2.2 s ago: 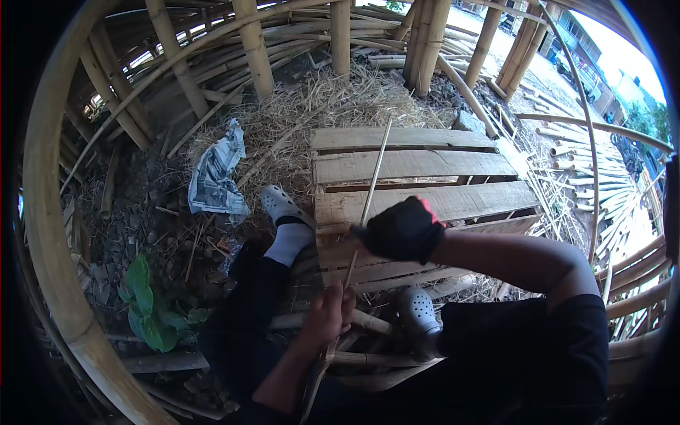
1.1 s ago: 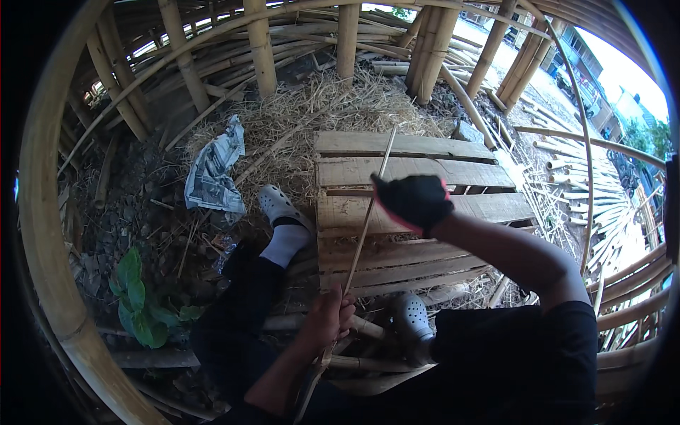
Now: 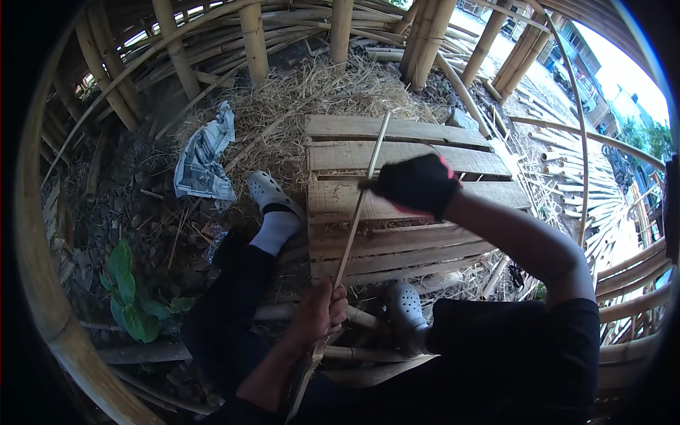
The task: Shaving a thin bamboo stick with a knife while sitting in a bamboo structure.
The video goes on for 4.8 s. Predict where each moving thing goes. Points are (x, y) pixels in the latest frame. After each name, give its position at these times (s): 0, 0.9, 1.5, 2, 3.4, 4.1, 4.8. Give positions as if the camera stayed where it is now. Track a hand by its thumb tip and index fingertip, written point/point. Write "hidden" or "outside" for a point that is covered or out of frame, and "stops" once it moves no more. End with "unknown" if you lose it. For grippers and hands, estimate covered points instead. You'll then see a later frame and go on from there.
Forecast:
thin bamboo stick: (344, 257) (345, 260) (344, 260) (344, 259) (324, 245) stops
small knife: (367, 185) (367, 186) (346, 204) (382, 138) hidden hidden (387, 126)
left hand: (325, 272)/(336, 300) (325, 273)/(335, 301) (325, 271)/(332, 300) (327, 276)/(335, 303) (302, 269)/(312, 298) (307, 272)/(316, 299) (307, 268)/(318, 295)
right hand: (366, 188)/(389, 186) (370, 190)/(391, 183) (359, 204)/(367, 191) (384, 142)/(410, 146) (386, 166)/(367, 146) (465, 141)/(468, 142) (404, 135)/(395, 127)

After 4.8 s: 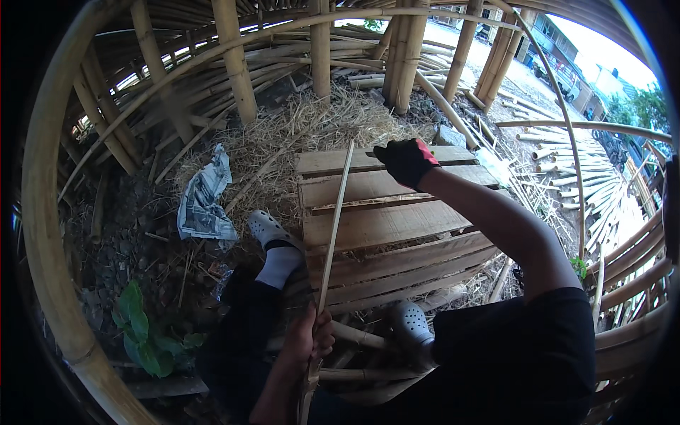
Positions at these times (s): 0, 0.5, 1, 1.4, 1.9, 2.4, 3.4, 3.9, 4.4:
small knife: (372, 154) (358, 149) (382, 147) (375, 155) (349, 145) (345, 153) (345, 159) (337, 181) (337, 159)
left hand: (309, 297)/(321, 322) (310, 298)/(322, 321) (310, 300)/(321, 322) (314, 297)/(324, 319) (322, 297)/(332, 320) stops
right hand: (389, 160)/(380, 153) (368, 157)/(362, 151) (402, 151)/(388, 139) (387, 158)/(387, 149) (352, 133)/(373, 169) (352, 133)/(373, 160) (353, 136)/(377, 164) (347, 158)/(369, 183) (347, 140)/(366, 170)

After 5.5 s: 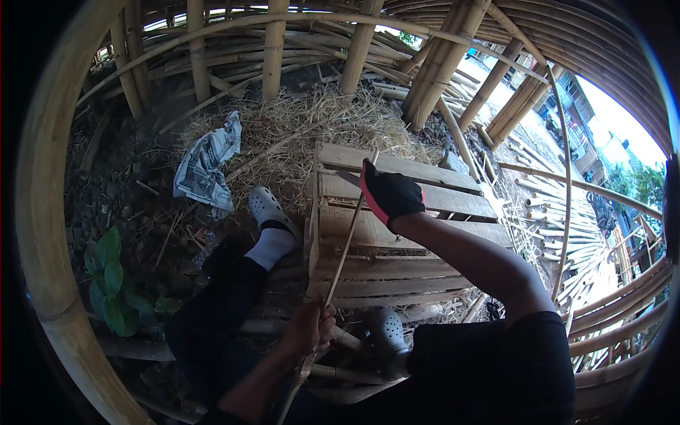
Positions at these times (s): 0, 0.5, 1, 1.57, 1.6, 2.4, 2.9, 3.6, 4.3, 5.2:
small knife: (353, 178) (362, 164) (353, 196) (362, 178) (368, 168) (350, 207) (362, 187) (368, 184) (359, 193) (333, 250)
left hand: (317, 288)/(326, 313) (319, 291)/(326, 316) (320, 293)/(329, 316) (321, 295)/(329, 320) (321, 294)/(329, 319) (320, 288)/(330, 314) (318, 288)/(328, 315) (318, 288)/(327, 314) (320, 289)/(327, 315) (309, 309)/(318, 322)
right hand: (370, 155)/(381, 185) (377, 154)/(387, 186) (373, 169)/(388, 199) (375, 162)/(391, 188) (379, 157)/(393, 186) (370, 181)/(383, 206) (370, 180)/(382, 195) (375, 180)/(388, 197) (365, 192)/(371, 179) (349, 235)/(357, 237)

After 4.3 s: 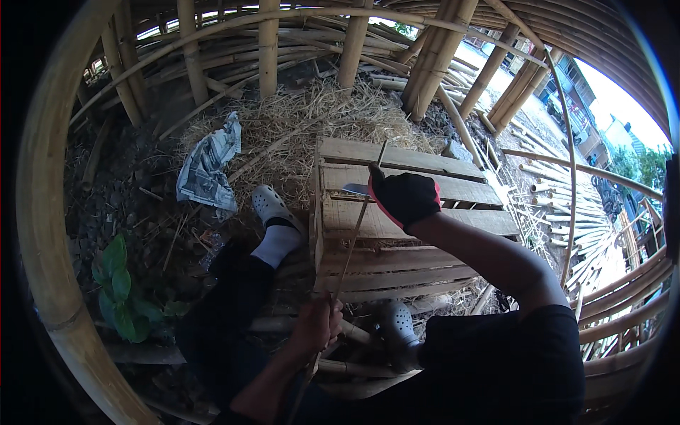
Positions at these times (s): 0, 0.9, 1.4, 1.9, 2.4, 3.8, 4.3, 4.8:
thin bamboo stick: (343, 269) (340, 279) (347, 269) (345, 261) (357, 258) (356, 259) (354, 262) (354, 249)
small knife: (359, 189) (336, 247) (363, 191) (360, 171) (372, 183) (352, 244) (347, 246) (362, 188)
left hand: (325, 287)/(333, 312) (315, 308)/(324, 320) (328, 330)/(333, 337) (326, 294)/(332, 313) (339, 285)/(346, 304) (334, 282)/(344, 305) (316, 331)/(324, 341) (333, 294)/(337, 312)
right hand: (365, 188)/(371, 175) (351, 232)/(359, 233) (374, 177)/(392, 199) (373, 155)/(387, 186) (385, 165)/(401, 192) (370, 214)/(382, 224) (364, 232)/(373, 234) (379, 167)/(392, 196)

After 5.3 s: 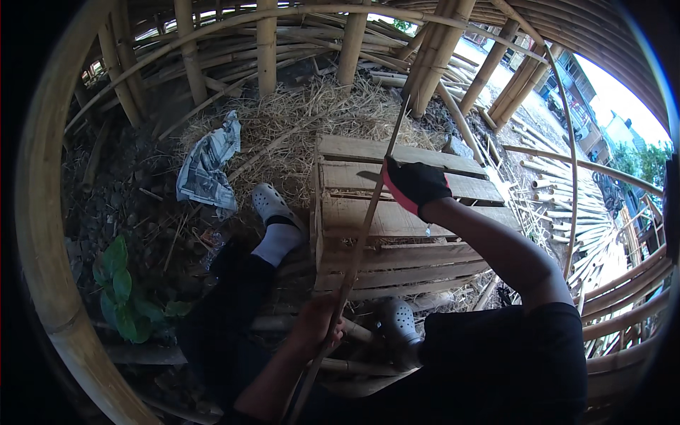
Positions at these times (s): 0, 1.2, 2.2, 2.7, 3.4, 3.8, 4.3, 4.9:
thin bamboo stick: (360, 246) (359, 248) (357, 249) (365, 244) (353, 232) (354, 228) (363, 226) (362, 230)
small knife: (373, 176) (342, 231) (344, 238) (357, 207) (402, 123) (400, 129) (365, 181) (366, 178)
left hand: (337, 290)/(338, 305) (338, 290)/(341, 305) (329, 288)/(338, 310) (331, 301)/(338, 328) (324, 300)/(331, 312) (325, 287)/(331, 310) stops
right hand: (384, 164)/(398, 194) (357, 236)/(353, 219) (351, 215)/(366, 253) (364, 199)/(384, 224) (399, 138)/(395, 144) (410, 140)/(403, 154) (374, 190)/(390, 218) (378, 191)/(390, 214)

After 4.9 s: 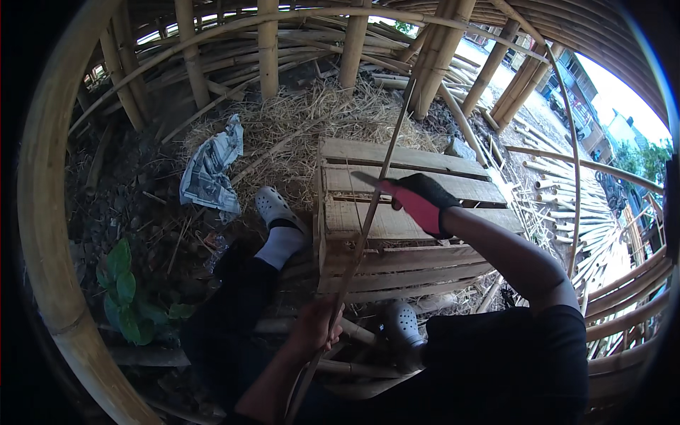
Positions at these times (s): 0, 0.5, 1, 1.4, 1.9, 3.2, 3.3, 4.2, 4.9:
small knife: (370, 180) (348, 233) (345, 233) (350, 239) (349, 237) (343, 241) (345, 238) (340, 245) (352, 247)
right hand: (382, 193)/(394, 216) (368, 212)/(388, 237) (359, 227)/(380, 248) (369, 219)/(384, 250) (367, 223)/(382, 248) (357, 240)/(364, 245) (360, 237)/(368, 260) (355, 254)/(384, 259) (390, 252)/(372, 226)

